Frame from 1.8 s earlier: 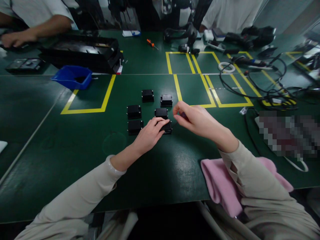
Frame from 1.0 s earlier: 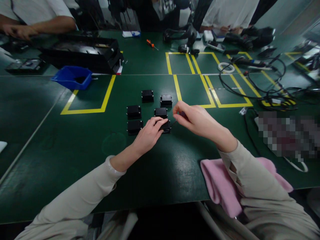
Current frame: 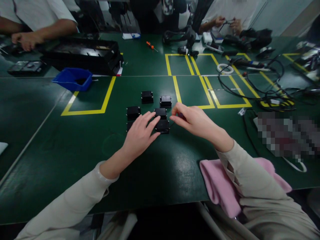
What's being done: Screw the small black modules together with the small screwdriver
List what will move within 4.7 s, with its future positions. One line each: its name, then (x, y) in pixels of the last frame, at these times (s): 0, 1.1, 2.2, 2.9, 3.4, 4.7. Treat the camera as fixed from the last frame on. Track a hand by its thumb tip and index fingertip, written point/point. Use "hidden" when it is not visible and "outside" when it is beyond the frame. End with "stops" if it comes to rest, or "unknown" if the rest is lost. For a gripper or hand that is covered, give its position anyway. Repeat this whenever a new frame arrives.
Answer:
small black module: (162, 127) (162, 127) (156, 129) (157, 129) (156, 128) (153, 127)
small black module: (131, 127) (143, 112) stops
small black module: (133, 113) (145, 101) stops
left hand: (157, 132)/(159, 117) (164, 129)/(160, 116) (156, 133)/(160, 120) (161, 132)/(164, 123) (161, 131)/(163, 123) (159, 131)/(161, 123)

